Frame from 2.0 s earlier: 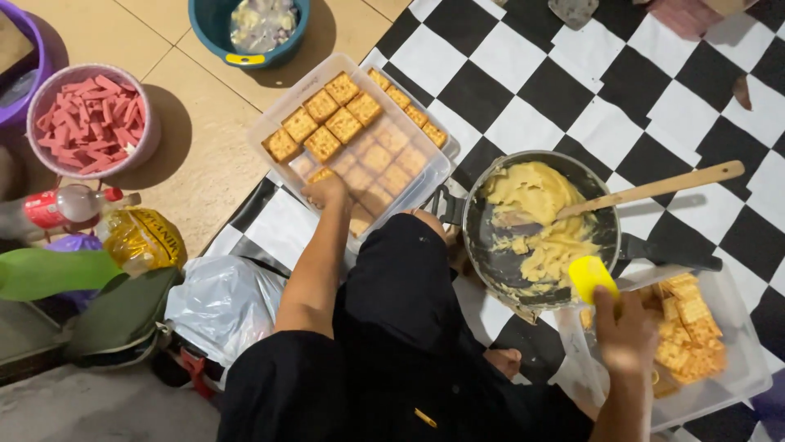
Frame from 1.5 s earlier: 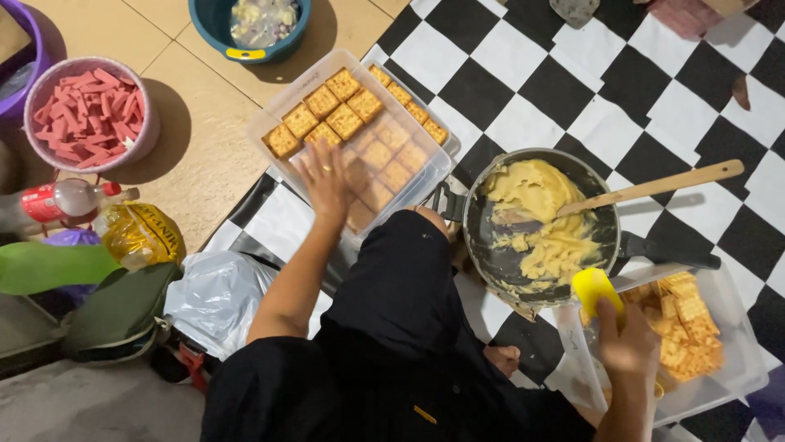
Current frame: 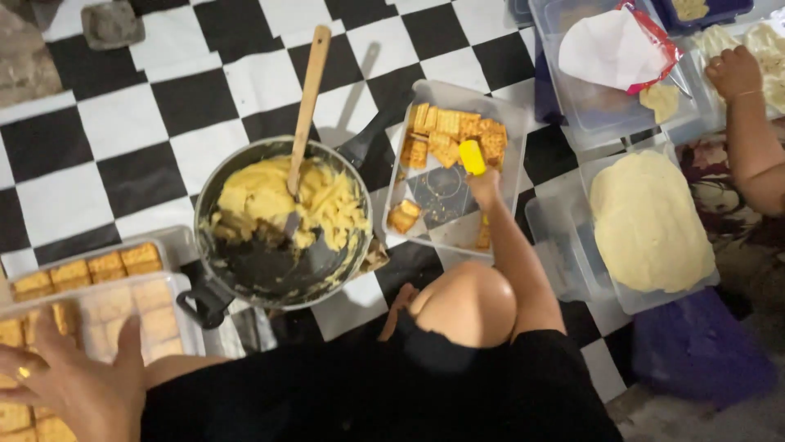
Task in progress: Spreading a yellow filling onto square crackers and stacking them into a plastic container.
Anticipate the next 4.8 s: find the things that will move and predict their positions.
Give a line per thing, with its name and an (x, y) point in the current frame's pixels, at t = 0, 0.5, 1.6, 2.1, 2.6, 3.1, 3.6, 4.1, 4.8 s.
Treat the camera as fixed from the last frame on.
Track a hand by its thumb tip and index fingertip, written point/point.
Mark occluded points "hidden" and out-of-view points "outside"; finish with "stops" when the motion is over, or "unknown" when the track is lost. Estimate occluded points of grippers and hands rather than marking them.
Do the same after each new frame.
yellow silicone spatula: (472, 158) (449, 155) (533, 179) (589, 179) (287, 285) (311, 208) (296, 215) (278, 217) (253, 219)
square cracker: hidden hidden (500, 188) (538, 170) (276, 298) (176, 277) (153, 280) (144, 279) (156, 278)
left hand: (124, 329)/(44, 316) (138, 342)/(75, 321) (446, 362)/(444, 352) (423, 222)/(420, 220) (261, 270)/(278, 254) (175, 283)/(167, 278) (151, 288)/(143, 287) (142, 288)/(135, 279) (147, 289)/(144, 279)
right hand: (470, 177)/(477, 167) (447, 172)/(459, 161) (512, 195)/(518, 195) (540, 187)/(551, 182) (293, 295)/(281, 269) (329, 212)/(334, 200) (297, 214)/(312, 212) (291, 224)/(298, 221) (268, 221)/(268, 227)

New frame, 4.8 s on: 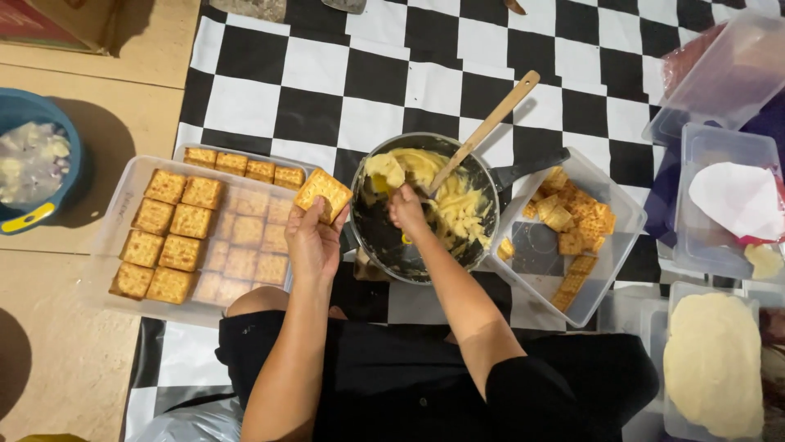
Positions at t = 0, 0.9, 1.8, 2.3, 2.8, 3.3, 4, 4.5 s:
yellow silicone spatula: (385, 184) (484, 233) (491, 247) (512, 230) (500, 230) (521, 231) (504, 258) (506, 264)
square cracker: (323, 195) (436, 208) (414, 204) (428, 225) (437, 236) (415, 207) (411, 201) (410, 203)
left hand: (316, 201)/(310, 191) (416, 204)/(424, 197) (392, 198)/(400, 197) (409, 218)/(417, 211) (419, 226)/(427, 220) (397, 207)/(405, 199) (394, 207)/(400, 194) (393, 206)/(398, 191)
right hand: (397, 191)/(394, 196) (473, 233)/(469, 221) (506, 250)/(492, 236) (508, 233)/(507, 230) (494, 232)/(504, 235) (515, 238)/(512, 227) (498, 252)/(494, 246) (505, 252)/(498, 245)

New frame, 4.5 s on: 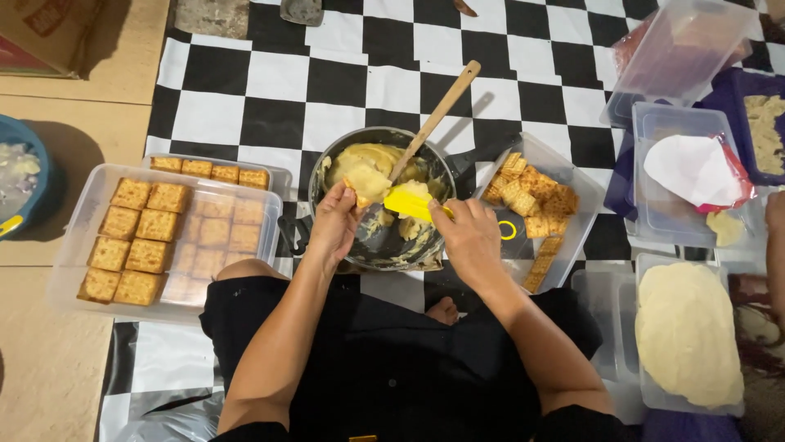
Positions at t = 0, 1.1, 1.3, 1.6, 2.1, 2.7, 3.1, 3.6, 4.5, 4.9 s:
yellow silicone spatula: (415, 205) (420, 220) (426, 217) (435, 248) (446, 256) (454, 204) (414, 249) stops
square cracker: (364, 188) (363, 186) (361, 182) (359, 183) (351, 183) (358, 173) (359, 180) (375, 181) (386, 188) (390, 188)
square cracker: hidden hidden hidden hidden hidden hidden hidden hidden (513, 221) (541, 163)
left hand: (348, 190)/(353, 177) (346, 191)/(352, 179) (345, 189)/(350, 175) (342, 187)/(346, 174) (334, 191)/(339, 176) (341, 182)/(346, 168) (342, 184)/(347, 170) (358, 184)/(364, 168) (371, 192)/(378, 180) (374, 193)/(383, 184)
right hand: (438, 214)/(431, 208) (440, 224)/(435, 216) (442, 235)/(441, 229) (448, 259)/(445, 246) (463, 261)/(459, 258) (464, 214)/(466, 219) (430, 243)/(436, 260) (482, 204)/(483, 205) (516, 219)/(525, 212) (540, 168)/(547, 165)

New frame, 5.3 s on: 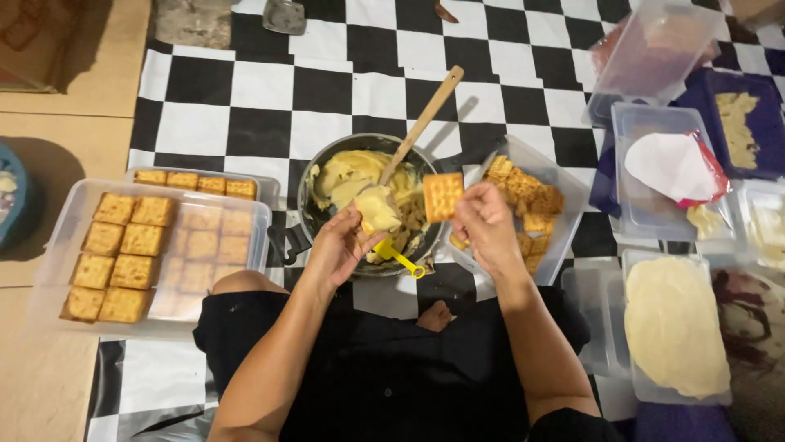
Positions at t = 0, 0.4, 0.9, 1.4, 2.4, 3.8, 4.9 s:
square cracker: (375, 212) (374, 220) (376, 219) (385, 234) (383, 234) (339, 223) (357, 244)
square cracker: (443, 196) (400, 222) (386, 227) (386, 245) (386, 242) (346, 226) (359, 247)
left hand: (354, 216)/(365, 205) (344, 211)/(366, 210) (393, 239)/(377, 220) (390, 254)/(378, 227) (392, 248)/(376, 243) (353, 221)/(342, 222) (367, 246)/(359, 224)
right hand: (461, 203)/(466, 195) (415, 224)/(418, 216) (395, 238)/(406, 234) (390, 264)/(396, 231) (390, 250)/(396, 236) (421, 274)/(413, 260) (402, 252)/(419, 252)

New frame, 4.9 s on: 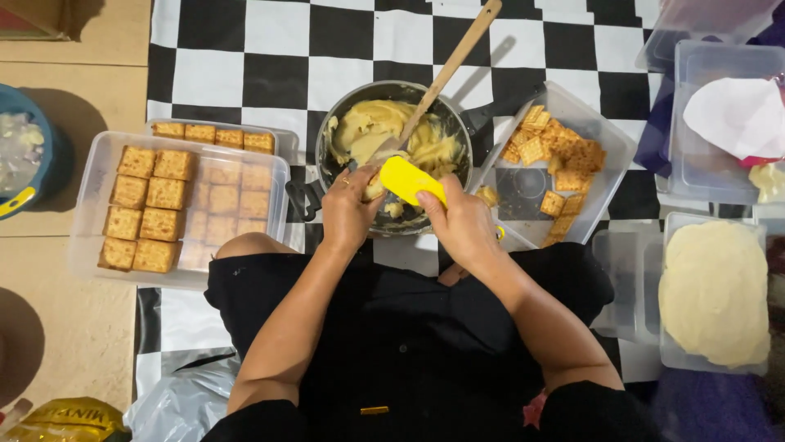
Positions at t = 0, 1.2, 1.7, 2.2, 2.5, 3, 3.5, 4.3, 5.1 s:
yellow silicone spatula: (412, 182) (423, 171) (431, 166) (428, 169) (429, 168) (433, 171) (459, 183) (435, 170) (462, 178)
square cracker: (374, 187) (378, 186) (380, 186) (378, 186) (377, 182) (383, 183) (368, 173) (378, 180) (366, 173)
square cracker: (377, 190) (382, 188) (385, 189) (380, 191) (381, 186) (385, 187) (366, 173) (380, 185) (359, 170)
left hand: (385, 189)/(376, 166) (392, 190)/(381, 170) (393, 188)/(382, 171) (395, 206)/(366, 149) (393, 195)/(383, 176) (395, 188)/(388, 170) (386, 176)/(370, 164) (391, 185)/(385, 165) (381, 176)/(354, 165)
right hand: (420, 196)/(440, 198) (426, 187)/(446, 192) (432, 183)/(449, 189) (428, 185)/(443, 191) (428, 185)/(444, 188) (429, 188)/(445, 192) (459, 188)/(468, 195) (430, 186)/(447, 190) (464, 185)/(474, 191)

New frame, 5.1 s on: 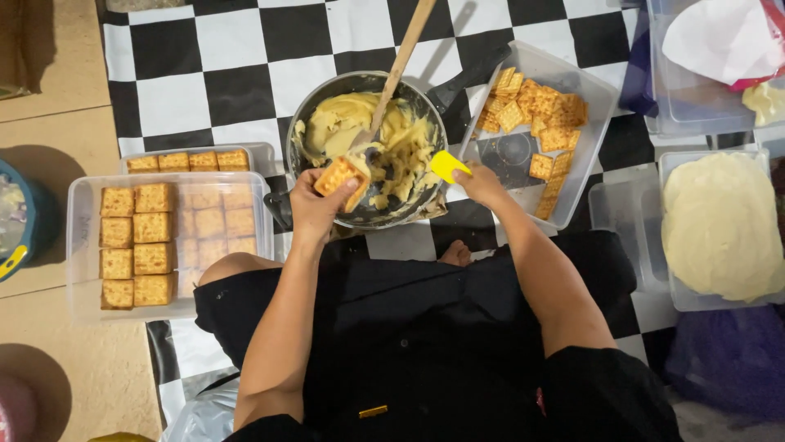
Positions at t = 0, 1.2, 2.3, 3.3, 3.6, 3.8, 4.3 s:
yellow silicone spatula: (449, 167) (402, 173) (395, 178) (408, 168) (392, 179) (399, 176) (421, 166)
square cracker: (346, 182) (362, 190) (361, 190) (361, 184) (359, 190) (364, 188) (372, 185)
square cracker: (339, 179) (366, 194) (363, 193) (365, 189) (361, 194) (366, 193) (376, 188)
left hand: (361, 183)/(334, 175) (377, 189)/(365, 173) (376, 190)/(367, 174) (376, 192)/(362, 176) (376, 194)/(365, 176) stops
right hand: (455, 172)/(468, 175) (409, 182)/(430, 185) (403, 186)/(421, 189) (415, 176)/(436, 177) (402, 184)/(423, 188) (406, 185)/(429, 188) (425, 174)/(445, 179)

